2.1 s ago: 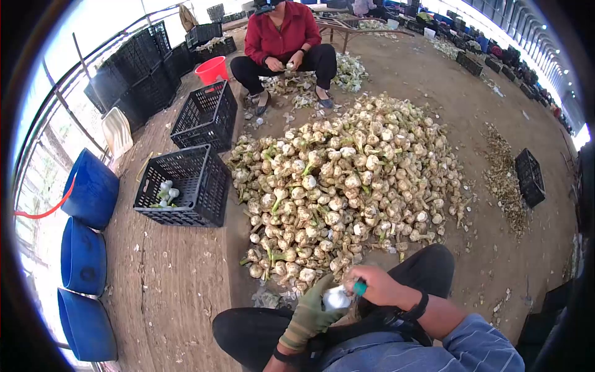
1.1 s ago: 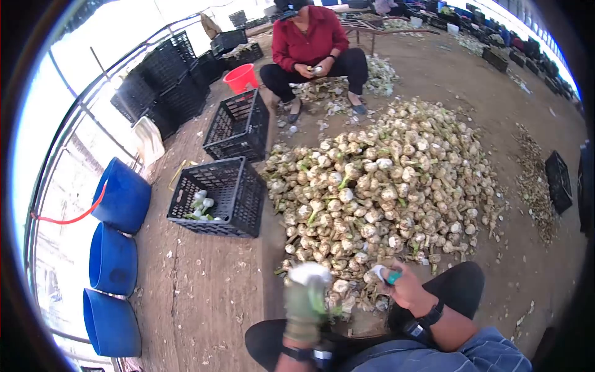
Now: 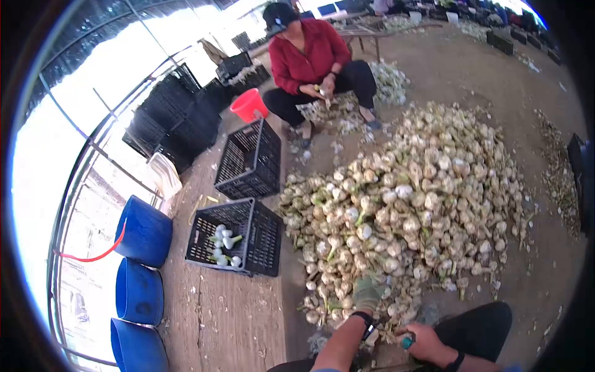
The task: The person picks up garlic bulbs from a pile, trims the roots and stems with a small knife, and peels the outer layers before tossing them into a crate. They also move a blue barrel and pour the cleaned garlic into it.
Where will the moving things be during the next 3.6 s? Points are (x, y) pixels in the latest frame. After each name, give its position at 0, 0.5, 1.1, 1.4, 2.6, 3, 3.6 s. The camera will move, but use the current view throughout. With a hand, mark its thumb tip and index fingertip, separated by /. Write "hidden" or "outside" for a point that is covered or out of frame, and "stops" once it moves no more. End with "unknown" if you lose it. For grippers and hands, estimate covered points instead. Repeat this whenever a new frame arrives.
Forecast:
small knife with teal handle: (406, 341) (417, 338) (419, 345) (411, 349) (415, 341) (410, 359) (408, 347)
garlic bulb with green stem: hidden hidden (400, 349) (394, 354) (370, 360) (372, 353) (385, 349)
left hand: (380, 284)/(367, 276) (390, 287)/(379, 279) (408, 357)/(403, 330) (400, 364)/(393, 340) (364, 370)/(378, 347) (367, 360)/(373, 341) (394, 360)/(381, 335)
right hand: (398, 343)/(397, 335) (409, 335)/(410, 327) (413, 337)/(408, 337) (402, 342)/(399, 348) (406, 337)/(405, 332) (401, 361)/(399, 342) (399, 343)/(398, 339)

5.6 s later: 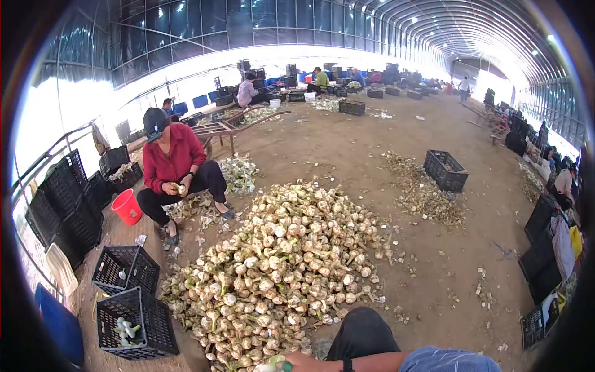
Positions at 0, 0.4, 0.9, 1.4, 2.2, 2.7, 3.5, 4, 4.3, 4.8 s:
small knife with teal handle: hidden (303, 334) (290, 367) (290, 368) (290, 367) (297, 368) (266, 326) (252, 323) (242, 334) (278, 360)
garlic bulb with thick green stem: hidden hidden hidden hidden hidden hidden hidden hidden (231, 348) (261, 371)

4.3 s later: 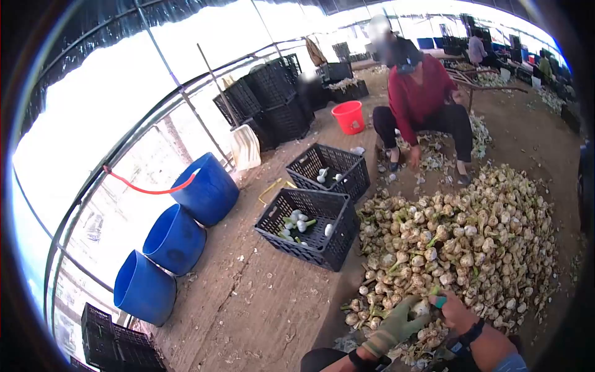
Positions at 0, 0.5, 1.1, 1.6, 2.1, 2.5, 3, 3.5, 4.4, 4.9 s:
small knife with teal handle: (439, 301) (439, 342) (444, 342) (435, 350) (442, 358) (438, 356) (444, 344) (455, 338) (445, 353) (457, 333)
garlic bulb with thick green stem: (421, 309) (422, 345) (424, 337) (411, 345) (413, 344) (414, 354) (423, 350) stops
left hand: (428, 318)/(418, 296) (427, 359)/(427, 334) (418, 338)/(420, 328) (408, 336)/(416, 333) (408, 347)/(417, 335) (414, 360)/(418, 343) (422, 357)/(425, 342) (416, 353)/(427, 342) (423, 351)/(426, 343) (428, 357)/(431, 338)
right hand: (429, 297)/(428, 299) (438, 339)/(440, 328) (437, 337)/(434, 334) (431, 345)/(432, 337) (438, 354)/(446, 341) (428, 356)/(432, 348) (442, 338)/(444, 335) (446, 337)/(448, 331) (444, 350)/(443, 346) (451, 332)/(454, 329)

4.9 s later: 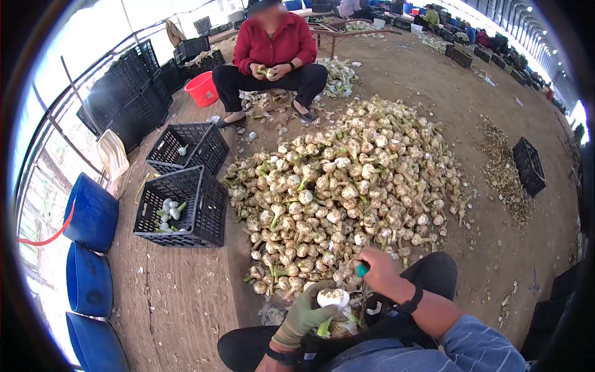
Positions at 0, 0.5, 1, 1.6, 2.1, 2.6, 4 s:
small knife with teal handle: (361, 270) (350, 301) (350, 297) (359, 292) (360, 290) (367, 295) (360, 279)
garlic bulb with thick green stem: (332, 299) (333, 306) (330, 303) (328, 297) (329, 295) (334, 300) (343, 289)
left hand: (337, 306)/(332, 284) (339, 314)/(330, 296) (337, 307)/(326, 278) (334, 303)/(328, 284) (329, 299)/(333, 286) (337, 296)/(341, 288) (338, 296)/(336, 288)
right hand: (353, 271)/(356, 266) (348, 299)/(344, 294) (343, 297)/(341, 290) (349, 292)/(346, 285) (356, 290)/(351, 283) (358, 298)/(357, 291) (352, 273)/(336, 279)

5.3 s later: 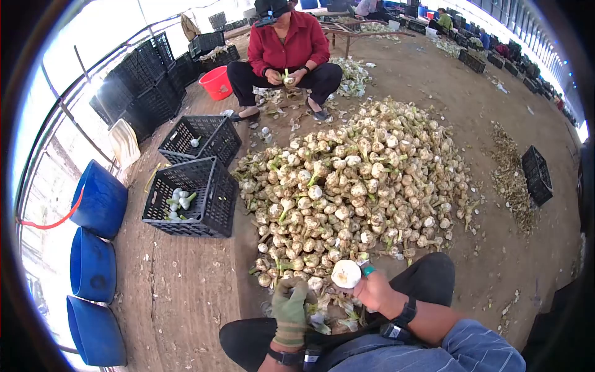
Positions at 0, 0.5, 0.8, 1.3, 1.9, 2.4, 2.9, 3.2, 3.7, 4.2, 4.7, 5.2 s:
small knife with teal handle: (367, 270) (357, 284) (354, 265) (319, 239) (309, 252) (336, 263) (356, 280) (361, 285) (348, 282) (358, 272) (353, 292) (352, 286)
garlic bulb with thick green stem: (346, 273) (344, 286) (353, 265) (203, 188) (173, 187) stops
garlic bulb with green stem: hidden hidden hidden hidden (310, 266) (328, 273) (334, 279) (335, 280) (325, 282) (326, 283) (331, 287) (328, 278)
left hand: (310, 287)/(305, 281) (326, 294)/(323, 278) (291, 283)/(289, 273) (194, 249)/(196, 243) (249, 248)/(241, 238) (325, 277)/(306, 250) (342, 297)/(326, 272) (334, 297)/(330, 275) (311, 287)/(319, 280) (313, 293)/(322, 277) (329, 290)/(329, 284) (335, 292)/(325, 269)
right hand: (357, 263)/(341, 264) (346, 274)/(331, 275) (346, 258)/(337, 259) (310, 242)/(311, 234) (303, 251)/(305, 247) (326, 264)/(328, 252) (346, 279)/(344, 260) (346, 281)/(337, 267) (338, 282)/(332, 274) (351, 266)/(346, 262) (343, 295)/(341, 282) (343, 281)/(343, 280)

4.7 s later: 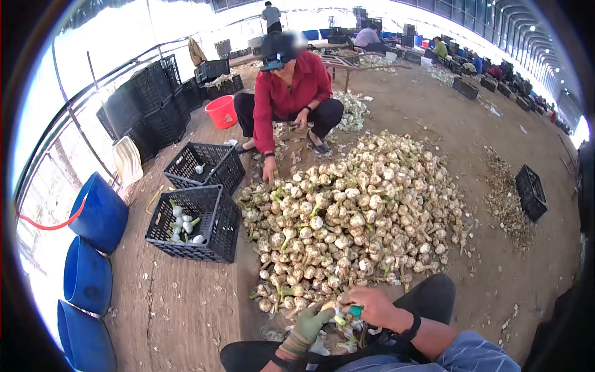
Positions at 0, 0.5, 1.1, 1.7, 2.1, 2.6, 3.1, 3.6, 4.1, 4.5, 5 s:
small knife with teal handle: (355, 310) (353, 305) (364, 291) (379, 281) (360, 298) (347, 292) (338, 288) (332, 285) (340, 277) (364, 294) (351, 304)
garlic bulb with green stem: (331, 311) (328, 302) (336, 312) (328, 313) (321, 293) (332, 282) (263, 261) (196, 232) stops
unpeeled garlic bulb: hidden hidden hidden hidden hidden hidden hidden hidden (322, 283) (332, 297) (333, 306)
left hand: (332, 309)/(331, 305) (339, 310)/(328, 291) (340, 318)/(335, 292) (323, 309)/(333, 292) (307, 296)/(311, 288) (282, 293)/(274, 287) (200, 295)/(200, 285) (239, 277)/(242, 270) (323, 295)/(312, 274) (340, 306)/(327, 290) (340, 314)/(322, 298)
right hand: (346, 312)/(344, 302) (345, 300)/(345, 300) (359, 284)/(361, 279) (372, 273)/(366, 271) (357, 296)/(350, 280) (312, 285)/(312, 277) (339, 278)/(341, 271) (331, 283)/(333, 276) (330, 276)/(322, 280) (352, 291)/(348, 291) (340, 298)/(341, 287)

